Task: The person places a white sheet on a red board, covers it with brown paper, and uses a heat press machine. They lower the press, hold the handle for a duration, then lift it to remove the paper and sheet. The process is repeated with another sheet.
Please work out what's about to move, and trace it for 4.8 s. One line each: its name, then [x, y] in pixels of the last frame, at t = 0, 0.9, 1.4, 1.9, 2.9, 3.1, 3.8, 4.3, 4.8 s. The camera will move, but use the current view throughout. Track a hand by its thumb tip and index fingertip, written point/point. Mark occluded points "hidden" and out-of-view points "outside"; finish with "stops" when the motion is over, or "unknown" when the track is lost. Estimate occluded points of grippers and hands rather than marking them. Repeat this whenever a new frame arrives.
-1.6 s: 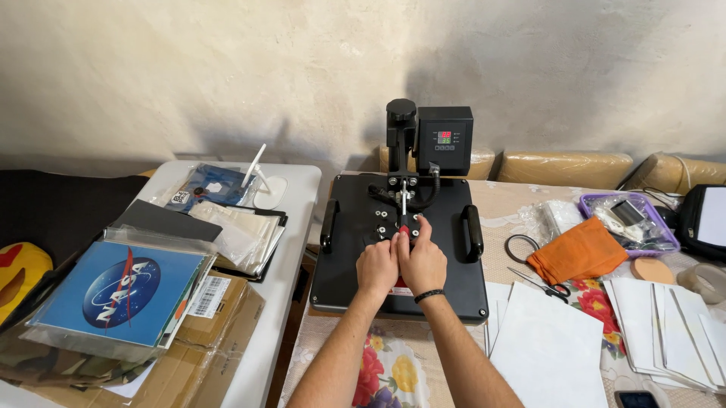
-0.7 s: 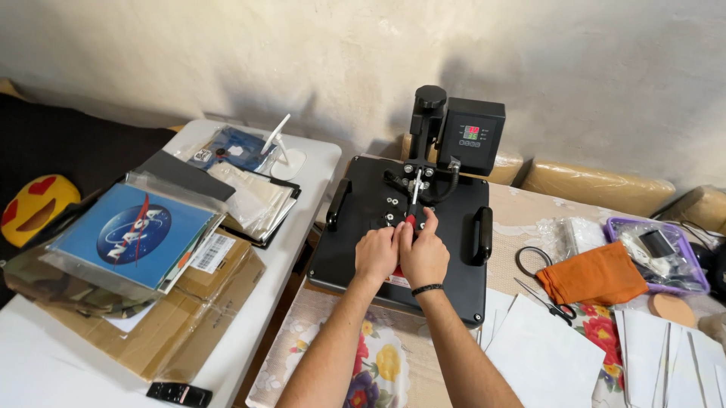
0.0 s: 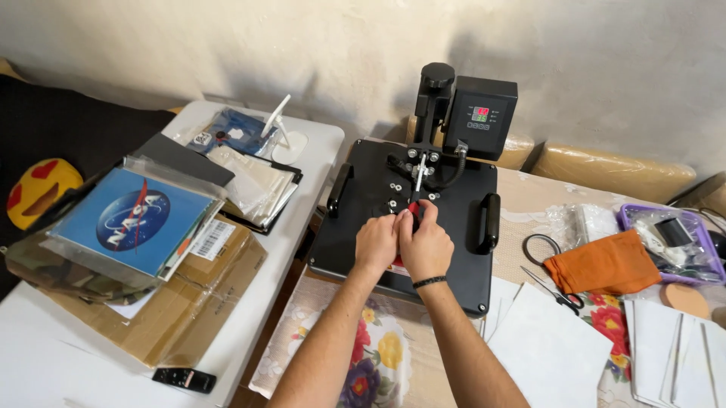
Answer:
black swing-away heat press: [411, 209] [412, 204] [411, 205] [410, 207] [409, 208] [408, 210] [408, 201] [409, 200] [401, 197]
left hand: [403, 215]/[400, 233] [404, 214]/[400, 237] [404, 214]/[399, 237] [404, 214]/[399, 237] [402, 213]/[399, 231] [401, 214]/[400, 228] [353, 183]/[361, 193] [355, 191]/[337, 171] [344, 185]/[332, 168]
right hand: [405, 216]/[420, 206] [407, 215]/[421, 208] [406, 216]/[420, 209] [406, 215]/[419, 208] [407, 211]/[423, 204] [407, 206]/[424, 201] [378, 248]/[396, 233] [369, 229]/[400, 230] [387, 67]/[424, 71]

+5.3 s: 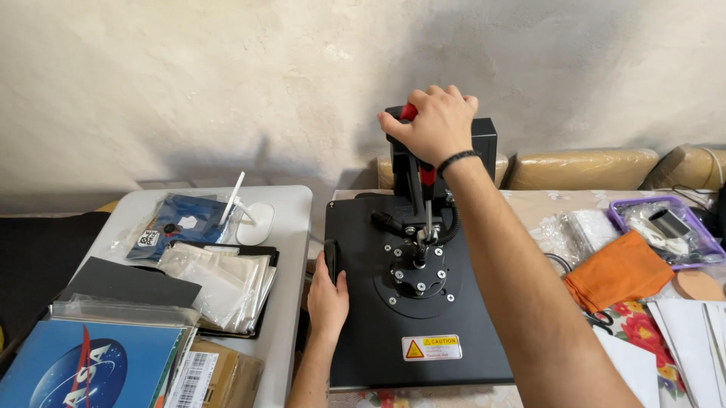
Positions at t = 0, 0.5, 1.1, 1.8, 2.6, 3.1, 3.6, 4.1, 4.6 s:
black swing-away heat press: [417, 279] [418, 278] [445, 277] [495, 236] [503, 193] [500, 199] stops
glossy brown protective paper: hidden hidden [410, 310] [410, 310] [410, 310] [415, 298] [406, 298] [415, 297] [482, 386]
left hand: [341, 271]/[320, 252] [341, 272]/[320, 252] [390, 295]/[347, 274] [526, 291]/[458, 283] [581, 244]/[506, 251] [365, 389]/[355, 371] [317, 389]/[319, 386] [307, 364]/[304, 363] outside
right hand: [381, 116]/[413, 126] [399, 113]/[421, 85] [566, 391]/[563, 385] outside outside [524, 389]/[523, 380] [529, 377]/[528, 379] [561, 341]/[563, 341] outside

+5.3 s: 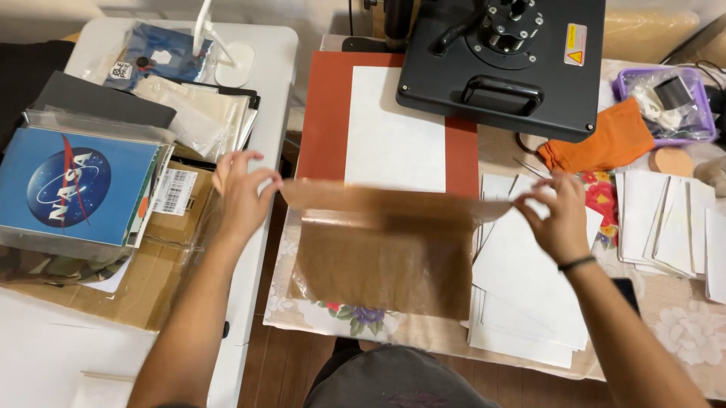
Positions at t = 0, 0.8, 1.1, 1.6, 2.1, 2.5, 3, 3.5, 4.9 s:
glossy brown protective paper: [386, 244] [386, 267] [365, 263] stops
white sheet: [395, 131] [395, 131] [395, 131] [378, 103] [362, 101] [324, 103] [257, 115] outside outside
left hand: [281, 183]/[277, 184] [291, 273]/[281, 286] [279, 203]/[276, 200] [291, 139]/[292, 146] [299, 130]/[301, 138] [293, 128]/[298, 143] [237, 137]/[237, 147] outside outside
right hand: [516, 202]/[521, 198] [482, 292]/[493, 295] [468, 151]/[462, 159] [455, 131]/[444, 144] [434, 127]/[433, 143] [382, 128]/[392, 139] [358, 169]/[356, 168] [250, 369]/[237, 362] [214, 398]/[219, 382]

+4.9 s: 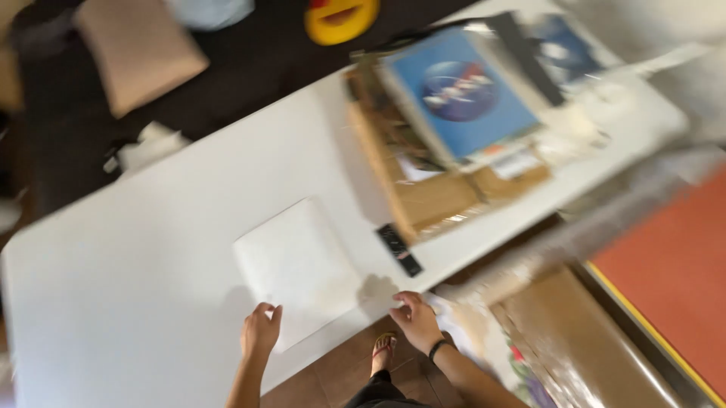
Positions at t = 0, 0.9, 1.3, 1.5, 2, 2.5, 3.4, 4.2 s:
glossy brown protective paper: [573, 346] [573, 346] [573, 346] [573, 346] [573, 346] [573, 346] [573, 346] [572, 361]
left hand: [279, 306]/[274, 312] outside outside outside outside [639, 289]/[641, 284] [693, 244]/[660, 232] [555, 298]/[569, 287]
right hand: [392, 309]/[396, 300] outside outside outside outside outside outside outside

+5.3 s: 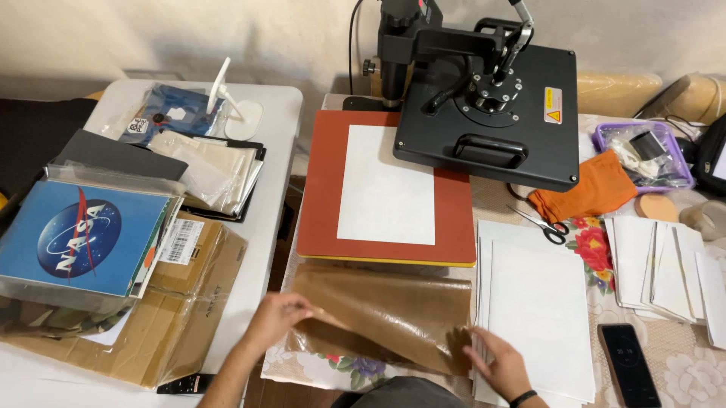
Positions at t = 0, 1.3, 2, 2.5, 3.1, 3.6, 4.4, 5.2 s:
glossy brown protective paper: [382, 317] [381, 273] [378, 279] [392, 252] [395, 205] [391, 196] [387, 193] [415, 260]
left hand: [309, 313]/[313, 310] [319, 182]/[313, 180] [316, 187]/[315, 187] [319, 153]/[319, 156] [320, 113]/[320, 114] [320, 128]/[314, 130] [316, 139]/[310, 141] [361, 198]/[362, 189]
right hand: [466, 353]/[471, 327] [449, 292]/[459, 296] [446, 371]/[447, 361] [496, 328]/[492, 316] [500, 280]/[503, 274] [481, 264]/[486, 264] [473, 253]/[486, 256] [492, 148]/[505, 145]

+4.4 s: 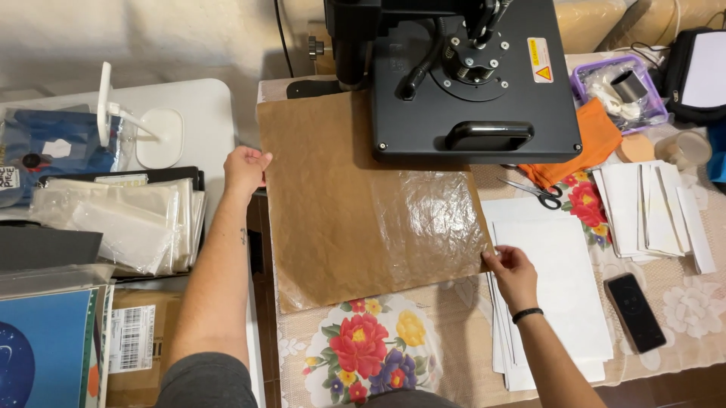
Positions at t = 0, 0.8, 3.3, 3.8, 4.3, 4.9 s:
black swing-away heat press: [472, 75] [475, 81] [378, 180] [378, 180] [374, 182] [385, 199]
glossy brown protective paper: [372, 202] [437, 292] [437, 292] [437, 292] hidden hidden
left hand: [269, 154]/[260, 157] [359, 240]/[357, 227] [284, 188]/[257, 151] stops
right hand: [484, 252]/[495, 249] [494, 137]/[503, 127] unknown

